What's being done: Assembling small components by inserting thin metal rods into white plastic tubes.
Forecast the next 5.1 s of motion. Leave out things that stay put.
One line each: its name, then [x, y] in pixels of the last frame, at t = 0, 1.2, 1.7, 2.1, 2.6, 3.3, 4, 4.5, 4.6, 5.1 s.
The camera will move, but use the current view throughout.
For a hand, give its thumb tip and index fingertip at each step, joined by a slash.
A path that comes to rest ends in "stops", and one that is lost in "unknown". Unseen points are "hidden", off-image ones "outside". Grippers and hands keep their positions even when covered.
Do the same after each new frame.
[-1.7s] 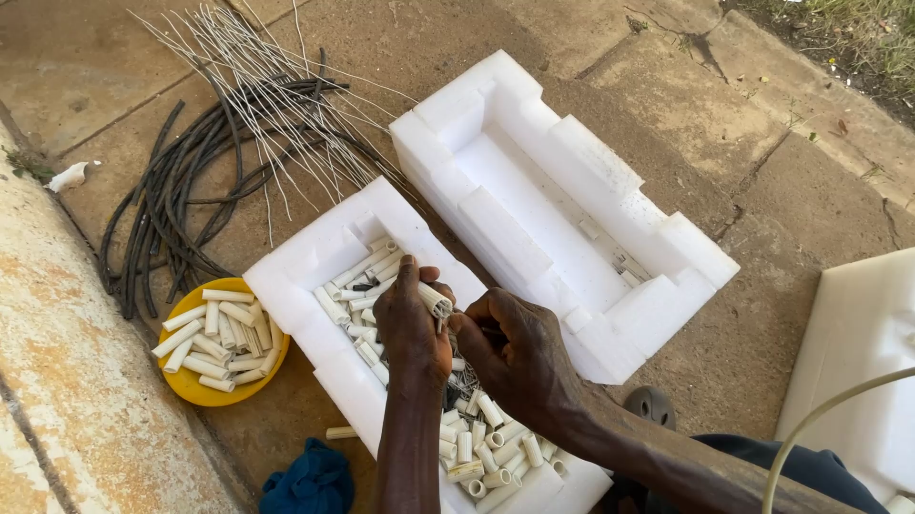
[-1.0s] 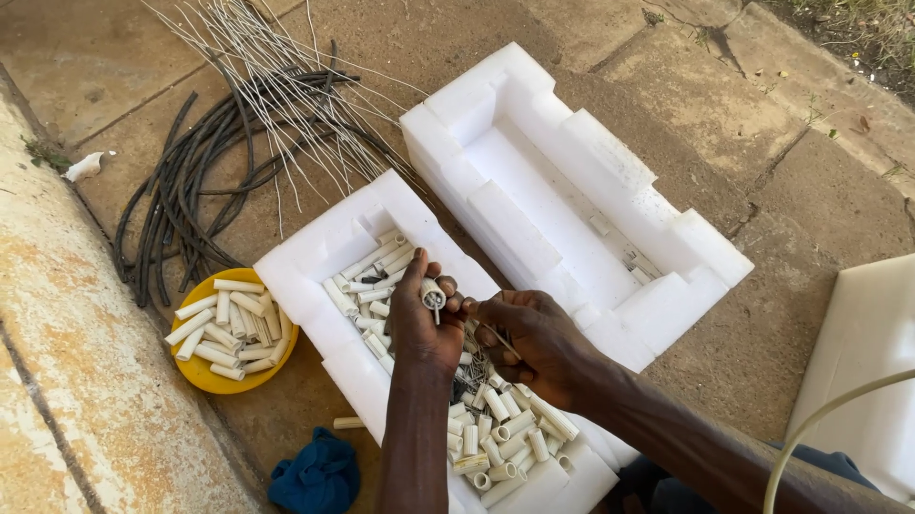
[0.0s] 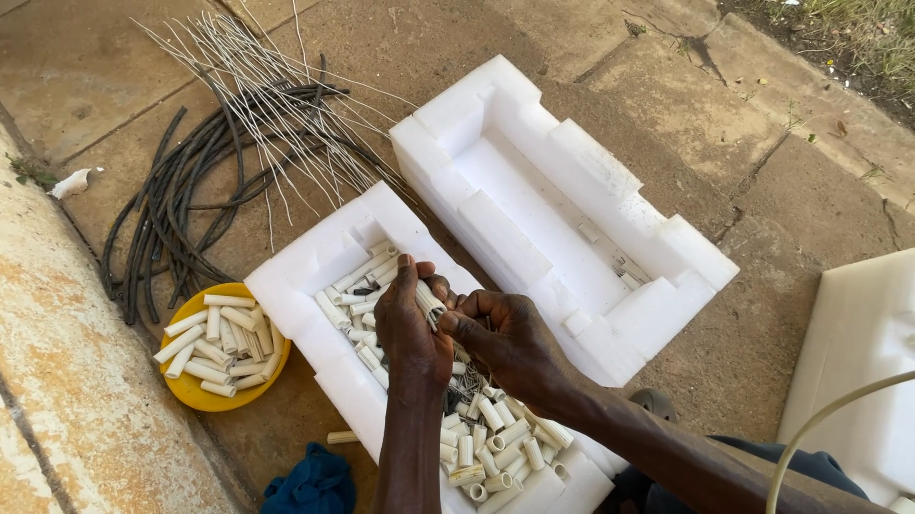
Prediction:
left hand: [403, 258]/[432, 264] [408, 269]/[433, 277] [415, 265]/[435, 272] [408, 280]/[434, 286] [402, 270]/[432, 278] [403, 265]/[429, 278] [403, 273]/[425, 283] [392, 266]/[416, 275] [392, 267]/[414, 278] [411, 283]/[431, 281]
right hand: [442, 310]/[441, 331] [434, 315]/[438, 332] [443, 308]/[443, 333] [435, 336]/[444, 347] [445, 322]/[448, 347] [441, 312]/[443, 335] [432, 321]/[437, 338] [433, 311]/[450, 333] [459, 285]/[459, 326] [478, 294]/[469, 301]

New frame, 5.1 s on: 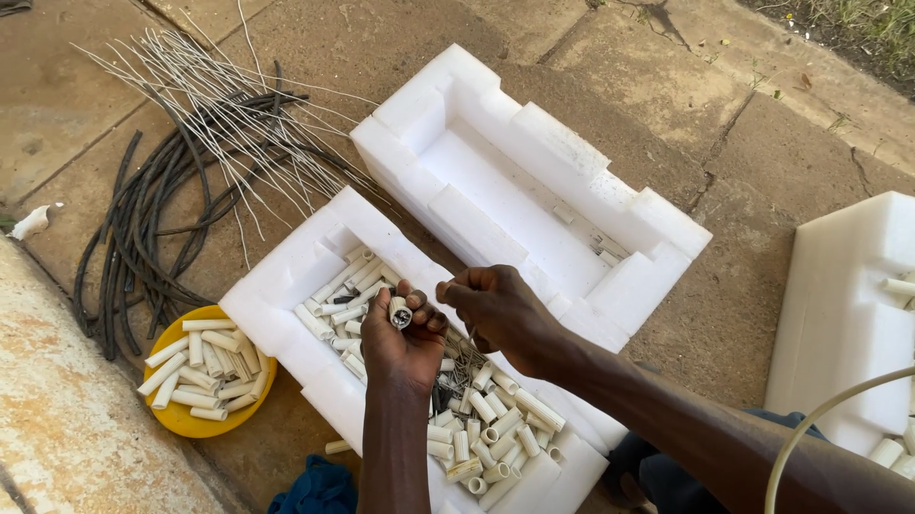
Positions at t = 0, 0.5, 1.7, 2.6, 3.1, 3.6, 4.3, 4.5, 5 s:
white plastic tube packed with rods: [400, 311] [404, 306] [417, 332] [406, 312] [408, 305] [451, 290] [591, 242] [596, 267] [603, 259]
short thin metal rod: [472, 333] [460, 277] [455, 305] hidden hidden hidden hidden hidden hidden
left hand: [387, 289]/[405, 284] [374, 268]/[420, 268] [422, 281]/[434, 312] [403, 266]/[428, 287] [384, 276]/[412, 276] [419, 275]/[437, 266] [442, 280]/[456, 282] [440, 286]/[450, 289] [449, 291]/[460, 294]
right hand: [449, 295]/[441, 302] [471, 279]/[461, 258] [446, 254]/[447, 295] [422, 306]/[402, 301] [434, 288]/[437, 287] [445, 296]/[461, 313] [602, 250]/[607, 242] [607, 264]/[607, 267] [595, 248]/[612, 248]

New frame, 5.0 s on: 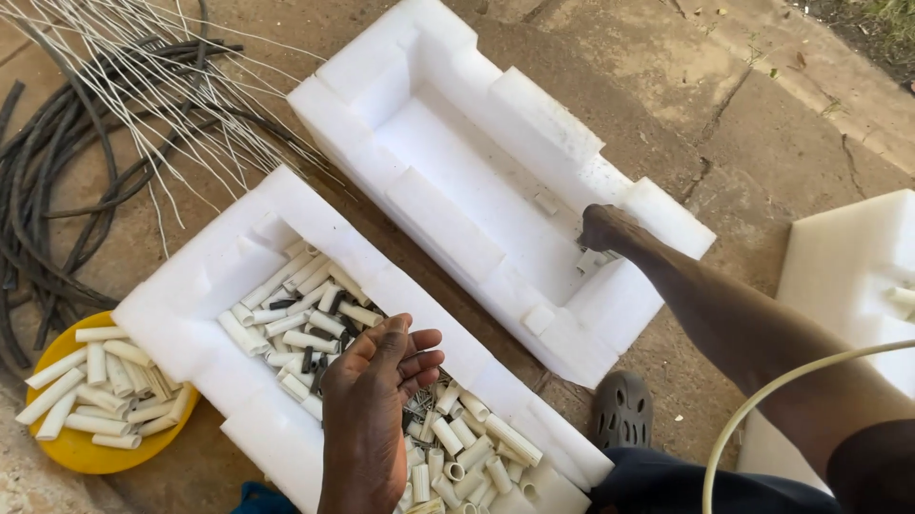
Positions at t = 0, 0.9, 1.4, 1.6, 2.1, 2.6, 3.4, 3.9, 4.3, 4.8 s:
left hand: [397, 322]/[414, 321] [397, 323]/[415, 320] [368, 323]/[385, 318] [357, 318]/[372, 310] [296, 330]/[322, 311] [339, 332]/[360, 323] [309, 330]/[328, 318] [283, 324]/[306, 303] [285, 326]/[302, 308] [227, 349]/[252, 343]
right hand: [579, 242]/[597, 242] [598, 259]/[590, 262] [595, 248]/[598, 251] [547, 230]/[558, 245] [467, 222]/[450, 231] [599, 268]/[594, 263] [506, 245]/[497, 247] [476, 392]/[471, 389] [430, 365]/[438, 371] [281, 272]/[295, 280]

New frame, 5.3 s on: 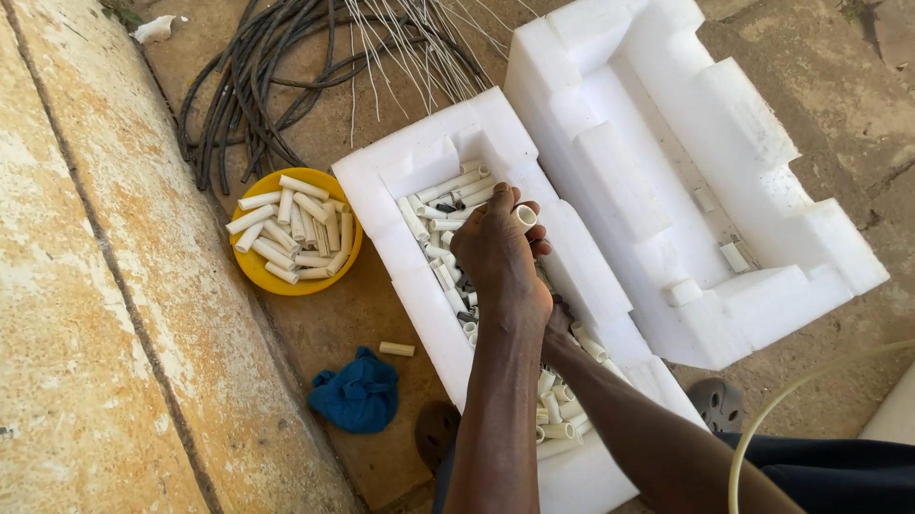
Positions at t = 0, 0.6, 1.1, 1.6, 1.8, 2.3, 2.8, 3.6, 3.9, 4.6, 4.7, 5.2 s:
short white plastic tube: [525, 217] [530, 221] [537, 220] [534, 220] [534, 219] [534, 221] [535, 287] [524, 307] [530, 312] [532, 293] [536, 291] [541, 286]
bunch of short metal rods: hidden hidden hidden [548, 340] [553, 337] [542, 330] [575, 295] [591, 255] [574, 269] [576, 275] stops
left hand: [505, 191]/[519, 193] [514, 193]/[527, 194] [522, 195]/[535, 196] [518, 193]/[530, 196] [520, 190]/[533, 193] [520, 191]/[534, 195] [562, 226]/[558, 263] [571, 245]/[574, 282] [568, 270]/[560, 302] [561, 244]/[557, 262] [567, 242]/[565, 259] [573, 238]/[569, 256]
right hand: [541, 318]/[538, 306] [544, 342]/[542, 331] [533, 338]/[531, 328] [541, 335]/[541, 327] [532, 330]/[528, 321] [532, 320]/[526, 310] [580, 276]/[562, 276] [589, 236]/[574, 232] [575, 251]/[558, 255] [585, 247]/[551, 257] [581, 248]/[556, 259] [570, 245]/[551, 255]

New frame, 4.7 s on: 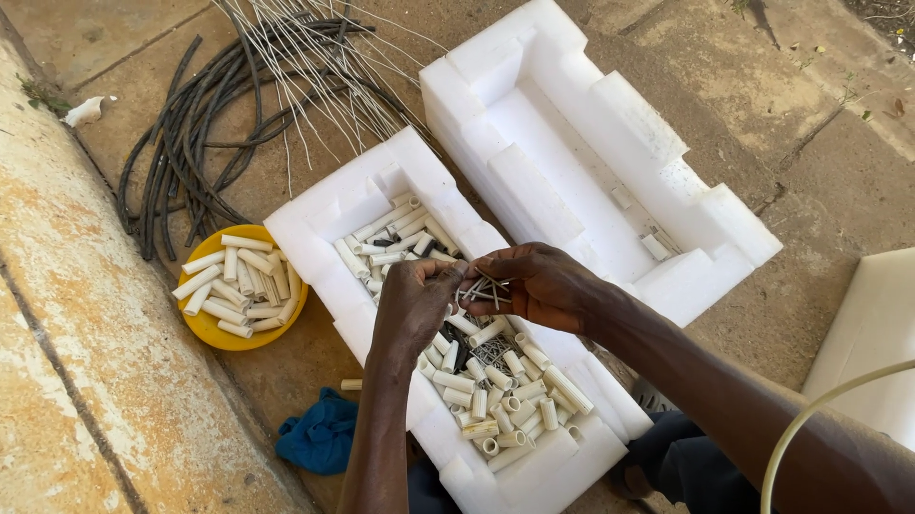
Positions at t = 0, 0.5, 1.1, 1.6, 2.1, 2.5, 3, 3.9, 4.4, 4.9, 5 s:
short white plastic tube: [446, 310] [447, 305] [411, 277] [415, 278] [414, 278] [411, 277] [415, 274] [446, 279] [499, 279] [504, 275] [509, 276]
bunch of short metal rods: [483, 288] [486, 291] [480, 289] [492, 289] [492, 273] [499, 284] [494, 282] [509, 243] [499, 246] [521, 226] [519, 227]
left hand: [464, 262]/[470, 276] [466, 258]/[470, 274] [399, 226]/[422, 245] [404, 227]/[427, 245] [405, 228]/[426, 247] [403, 230]/[423, 244] [405, 229]/[423, 243] [430, 239]/[452, 254] [486, 262]/[499, 256] [484, 248]/[498, 240] [489, 254]/[504, 243]
right hand: [483, 264]/[464, 277] [472, 263]/[459, 274] [472, 284]/[453, 273] [466, 266]/[459, 276] [470, 252]/[461, 271] [470, 264]/[449, 273] [482, 245]/[460, 259] [501, 197]/[479, 222] [493, 189]/[468, 217] [519, 176]/[487, 201] [519, 174]/[487, 201]

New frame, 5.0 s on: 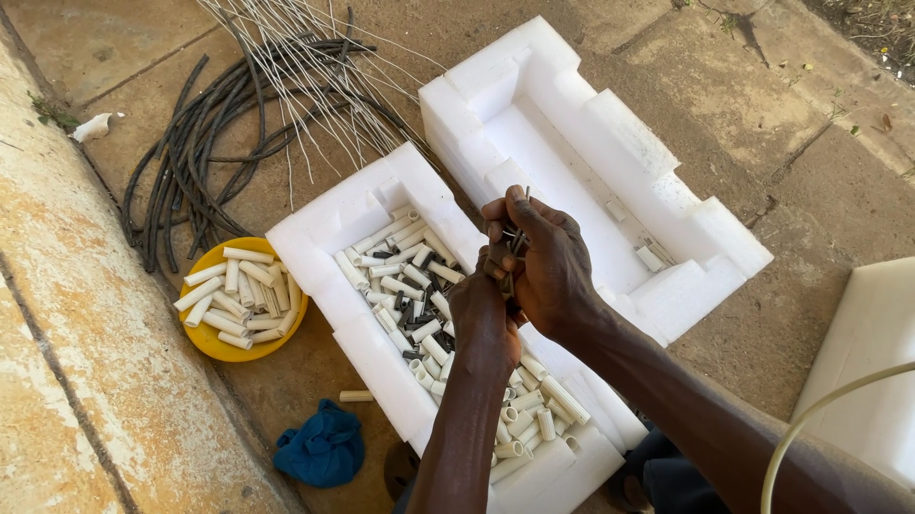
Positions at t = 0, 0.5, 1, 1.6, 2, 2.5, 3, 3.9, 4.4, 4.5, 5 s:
short white plastic tube: [506, 287] [513, 283] [514, 290] [505, 290] [475, 311] [471, 312] [479, 303] [483, 287] [491, 284] [491, 285] [482, 279]
bunch of short metal rods: [515, 238] [526, 236] [516, 239] [525, 232] [500, 251] [488, 275] [517, 247] [503, 262] [508, 265] [503, 263] [482, 279]
left hand: [486, 265]/[502, 254] [503, 261]/[518, 267] [505, 261]/[512, 265] [510, 254]/[517, 269] [491, 284]/[500, 289] [468, 273]/[479, 293] [480, 270]/[493, 286] [468, 271]/[480, 284] [479, 261]/[494, 273] [481, 261]/[495, 274] [481, 245]/[493, 257]
right hand: [514, 188]/[483, 213] [528, 183]/[496, 206] [513, 185]/[483, 216] [525, 192]/[498, 202] [495, 213]/[469, 226] [472, 229]/[447, 265] [515, 203]/[479, 227] [493, 265]/[496, 222] [504, 239]/[478, 228] [507, 231]/[477, 229] [513, 208]/[484, 211]

